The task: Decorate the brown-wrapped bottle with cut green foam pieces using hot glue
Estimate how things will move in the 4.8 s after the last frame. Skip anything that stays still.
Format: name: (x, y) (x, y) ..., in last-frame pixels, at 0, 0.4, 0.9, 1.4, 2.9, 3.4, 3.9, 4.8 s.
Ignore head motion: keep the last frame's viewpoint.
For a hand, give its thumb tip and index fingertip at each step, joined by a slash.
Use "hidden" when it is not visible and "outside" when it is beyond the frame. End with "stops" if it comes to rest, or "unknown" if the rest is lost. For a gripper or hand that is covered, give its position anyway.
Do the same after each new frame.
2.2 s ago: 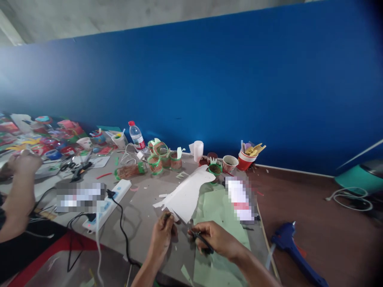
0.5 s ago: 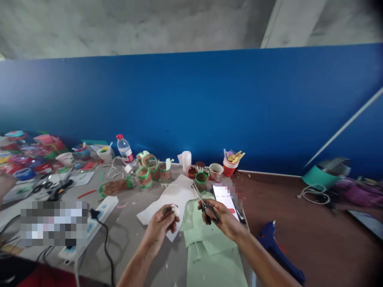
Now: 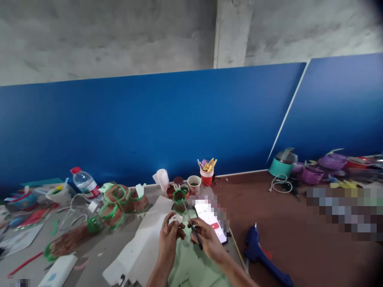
black-handled scissors: (193, 227) (191, 229) (188, 232) (186, 237) (188, 235) stops
left hand: (178, 219)/(173, 214) (178, 221)/(174, 221) (178, 221)/(174, 223) (175, 219)/(173, 224) (178, 224)/(173, 227) (173, 219)/(172, 218) (178, 221)/(176, 219) (181, 225)/(177, 222)

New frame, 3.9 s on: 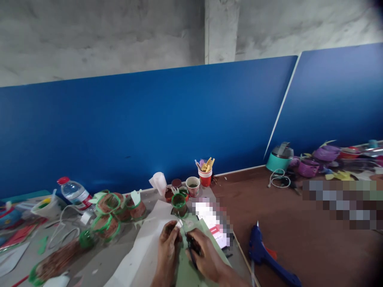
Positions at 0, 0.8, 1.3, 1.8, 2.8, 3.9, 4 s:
small pale foam piece: (179, 224) (181, 226) (180, 226) (177, 227) (169, 229) (175, 226) (175, 226)
right hand: (191, 253)/(183, 241) (191, 249)/(184, 235) (191, 250)/(184, 238) (191, 252)/(183, 241) (192, 261)/(182, 255) (182, 253)/(183, 249) (182, 254)/(183, 249)

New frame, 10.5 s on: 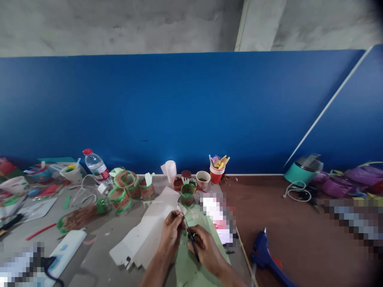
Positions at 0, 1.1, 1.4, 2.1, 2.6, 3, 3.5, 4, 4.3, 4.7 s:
right hand: (189, 244)/(187, 237) (193, 245)/(185, 234) (191, 242)/(188, 236) (190, 244)/(187, 236) (190, 245)/(186, 236) (191, 245)/(186, 236) (191, 245)/(186, 236) (191, 244)/(186, 236) (189, 242)/(186, 238) (192, 232)/(189, 237)

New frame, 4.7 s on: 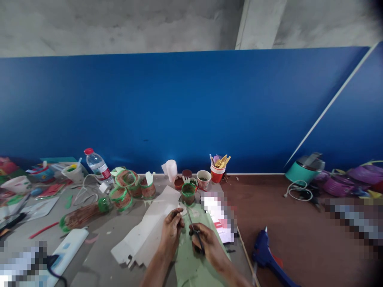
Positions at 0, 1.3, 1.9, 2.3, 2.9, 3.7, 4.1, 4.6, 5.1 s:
black-handled scissors: (194, 230) (198, 231) (198, 233) (197, 232) (211, 223) (207, 227) (203, 229) (198, 232) (195, 234)
small pale foam piece: (182, 209) (176, 209) (178, 210) (181, 212) (194, 222) (189, 218) stops
left hand: (182, 213)/(181, 210) (177, 211)/(177, 206) (177, 214)/(180, 215) (182, 211)/(180, 214) (197, 223)/(196, 226) (191, 218)/(189, 223) (194, 221)/(189, 222) stops
right hand: (193, 231)/(190, 236) (192, 237)/(193, 232) (193, 239)/(194, 234) (194, 238)/(193, 231) (204, 225)/(202, 220) (202, 230)/(201, 223) (197, 234)/(196, 226) (194, 243)/(192, 233) (195, 245)/(191, 234)

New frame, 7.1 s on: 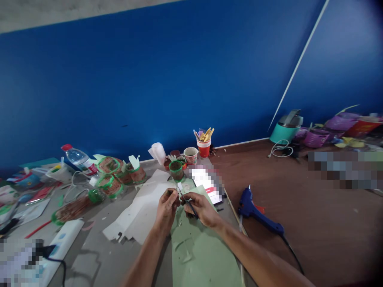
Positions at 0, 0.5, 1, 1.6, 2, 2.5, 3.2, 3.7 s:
black-handled scissors: (187, 202) (186, 202) (185, 203) (190, 195) (189, 194) (190, 193) (187, 201) (187, 203)
right hand: (181, 207)/(181, 204) (180, 208)/(180, 204) (180, 209)/(180, 204) (186, 199)/(183, 197) (185, 199)/(184, 194) (184, 199)/(185, 193) (182, 208)/(182, 201) (181, 209)/(182, 202)

